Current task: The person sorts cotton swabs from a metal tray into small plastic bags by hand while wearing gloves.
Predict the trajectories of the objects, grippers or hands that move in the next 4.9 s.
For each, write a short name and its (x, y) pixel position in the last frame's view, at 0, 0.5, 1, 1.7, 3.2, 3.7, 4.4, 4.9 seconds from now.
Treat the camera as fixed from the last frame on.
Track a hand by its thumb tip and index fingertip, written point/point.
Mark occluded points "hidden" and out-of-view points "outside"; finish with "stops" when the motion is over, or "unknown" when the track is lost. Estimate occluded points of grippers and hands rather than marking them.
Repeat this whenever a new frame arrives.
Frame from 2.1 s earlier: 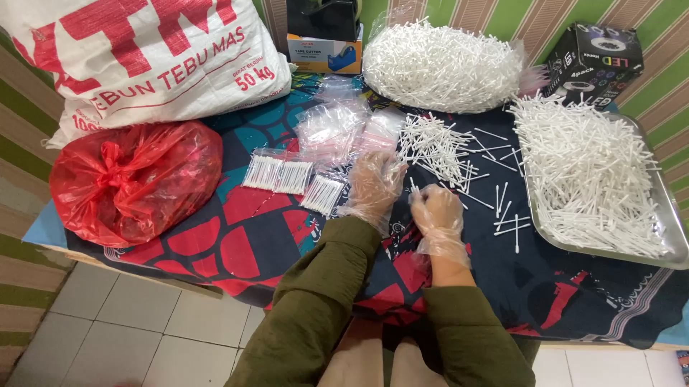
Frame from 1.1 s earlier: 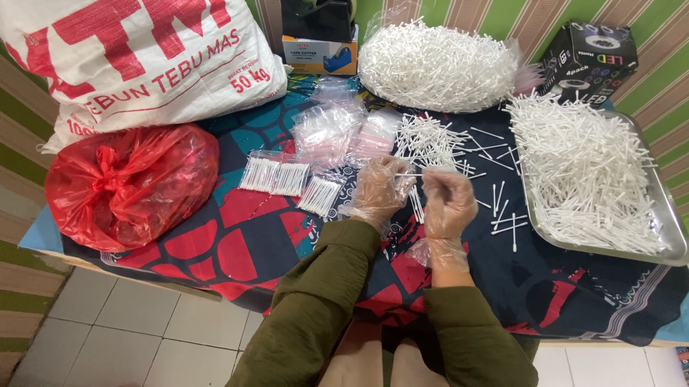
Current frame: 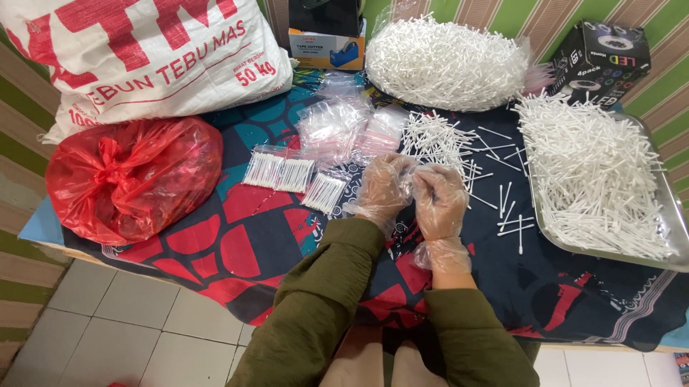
white cotton swab: hidden hidden (428, 187) (428, 172) (433, 175) hidden hidden hidden
left hand: (421, 167)/(411, 160) (417, 168)/(410, 159) (418, 167)/(411, 160) (418, 172)/(415, 166) (415, 167)/(410, 159) (419, 170)/(412, 162) (407, 164)/(404, 156) (410, 163)/(407, 157)
right hand: (413, 173)/(418, 172) (422, 196)/(427, 197) (428, 189)/(429, 188) (448, 163)/(457, 164) (462, 165)/(473, 165) (413, 173)/(417, 175) (432, 191)/(433, 190) (434, 193)/(431, 188)

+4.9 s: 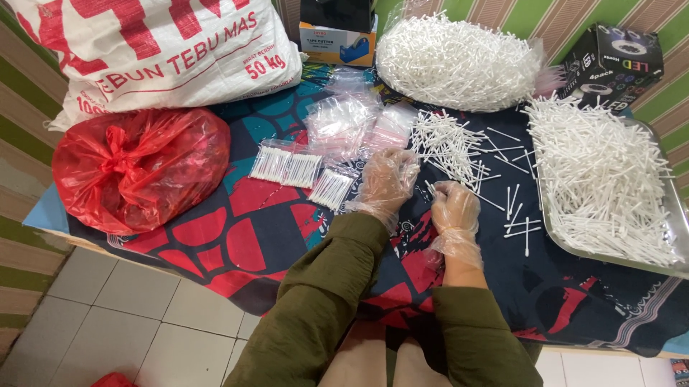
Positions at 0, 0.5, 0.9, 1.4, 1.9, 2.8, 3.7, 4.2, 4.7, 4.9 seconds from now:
white cotton swab: (431, 187) (444, 182) (424, 174) hidden hidden hidden hidden hidden hidden hidden
white cotton swab: hidden hidden hidden hidden hidden (428, 205) (420, 194) (443, 190) (456, 187) (447, 177)
left hand: (418, 163)/(415, 157) (420, 167)/(416, 158) (426, 174)/(420, 166) (426, 172)/(420, 164) (425, 171)/(420, 162) (426, 176)/(423, 169) (420, 165)/(414, 156) (419, 168)/(417, 160) stops
right hand: (439, 194)/(436, 188) (463, 171)/(469, 164) (427, 169)/(436, 170) (429, 195)/(440, 191) (455, 183)/(457, 166) (458, 170)/(465, 168) (427, 198)/(425, 197) (463, 181)/(478, 156) (478, 171)/(489, 165) (474, 168)/(480, 168)

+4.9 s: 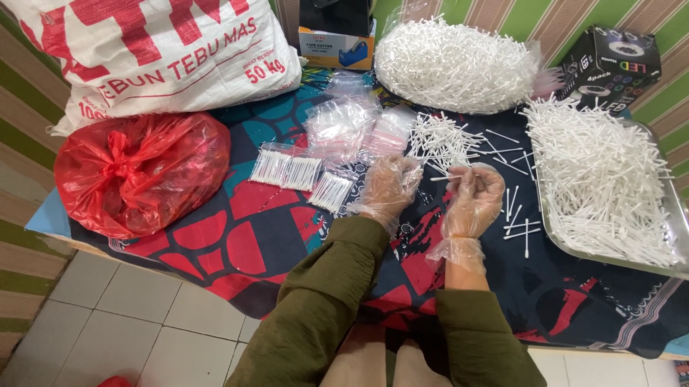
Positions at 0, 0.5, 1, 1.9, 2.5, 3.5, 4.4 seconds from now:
small clear zip bag of cotton swabs: (409, 178) (414, 183) (419, 188) (431, 169) (427, 169) (429, 176) (425, 192)
left hand: (419, 173)/(417, 164) (422, 177)/(418, 170) (427, 185)/(425, 179) (434, 181)/(422, 182) (424, 178)/(422, 180) (437, 183)/(431, 185) (430, 182)/(431, 183)
right hand: (470, 169)/(477, 169) (455, 168)/(464, 172) (428, 175)/(442, 173) (440, 179)/(442, 175) (420, 183)/(425, 182) (420, 172)/(427, 173) (430, 177)/(446, 165)

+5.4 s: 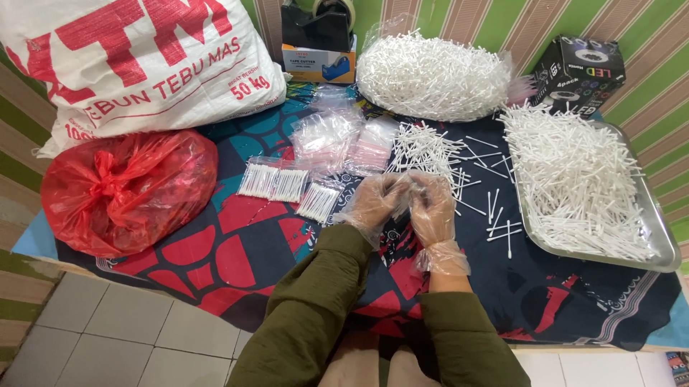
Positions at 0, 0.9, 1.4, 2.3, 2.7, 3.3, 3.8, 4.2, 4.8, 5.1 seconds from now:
left hand: (413, 184)/(413, 185) (414, 190)/(411, 200) (411, 183)/(408, 182) (413, 178)/(415, 180) (407, 173)/(408, 172) (411, 177)/(410, 176) (404, 171)/(405, 172) (410, 176)/(410, 172) (422, 190)/(424, 192) (412, 177)/(414, 181)

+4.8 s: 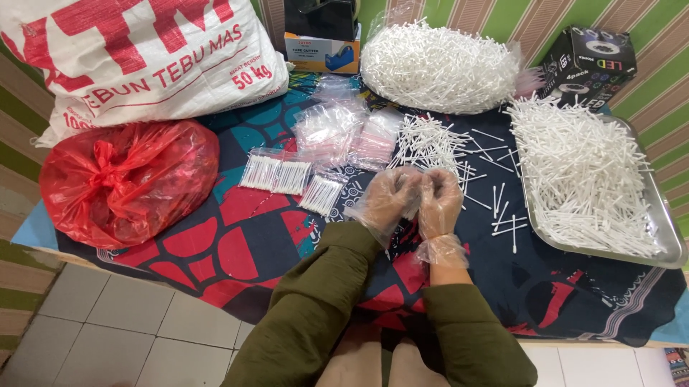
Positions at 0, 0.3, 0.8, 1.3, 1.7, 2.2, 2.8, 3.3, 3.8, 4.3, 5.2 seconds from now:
small clear zip bag of cotton swabs: (412, 198) (410, 189) (412, 188) (412, 187) (412, 187) (412, 188) (413, 192) (410, 195) (409, 194) (389, 166) (241, 191)
small clear zip bag of cotton swabs: (322, 192) (322, 192) (322, 192) (322, 192) (322, 192) (322, 192) (322, 192) (322, 192) (322, 192) (322, 192) (305, 181)
left hand: (428, 184)/(429, 186) (418, 170)/(419, 175) (420, 169)/(418, 171) (419, 164)/(417, 169) (414, 167)/(416, 173) (415, 167)/(412, 173) (424, 173)/(421, 171) (419, 167)/(417, 166) (424, 175)/(429, 175) (387, 167)/(392, 169) (237, 191)/(222, 178)
right hand: (426, 173)/(428, 173) (413, 170)/(412, 175) (415, 170)/(416, 178) (416, 171)/(417, 177) (422, 174)/(418, 178) (419, 172)/(421, 176) (415, 174)/(417, 173) (415, 171)/(422, 171) (412, 173)/(417, 171) (401, 152)/(405, 150) (276, 168)/(281, 155)

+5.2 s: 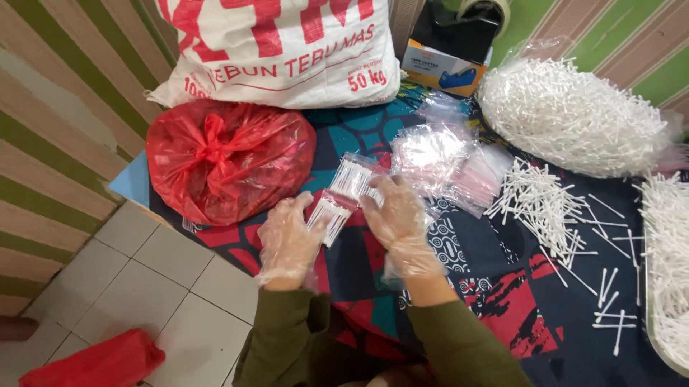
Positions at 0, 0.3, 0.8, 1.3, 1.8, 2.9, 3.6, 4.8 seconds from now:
small clear zip bag of cotton swabs: (328, 217) (320, 214) (313, 210) (314, 206) hidden (323, 214) hidden (302, 225)
small clear zip bag of cotton swabs: (390, 217) (386, 212) (391, 203) hidden hidden (404, 205) (410, 218) (410, 218)
small loose pile of cotton swabs: (538, 201) (538, 201) (538, 201) (538, 201) (538, 201) (538, 201) (538, 201) (493, 188)
left hand: (327, 218)/(311, 198) (326, 250)/(315, 215) (323, 237)/(306, 214) (351, 216)/(337, 184) (357, 214)/(344, 186) (340, 222)/(312, 194) (373, 236)/(343, 195) (498, 222)/(486, 200)
right hand: (363, 198)/(371, 185) (374, 239)/(389, 201) (390, 222)/(395, 192) (361, 215)/(358, 187) (367, 206)/(370, 186) (394, 228)/(401, 190) (442, 209)/(446, 189) (487, 217)/(516, 199)

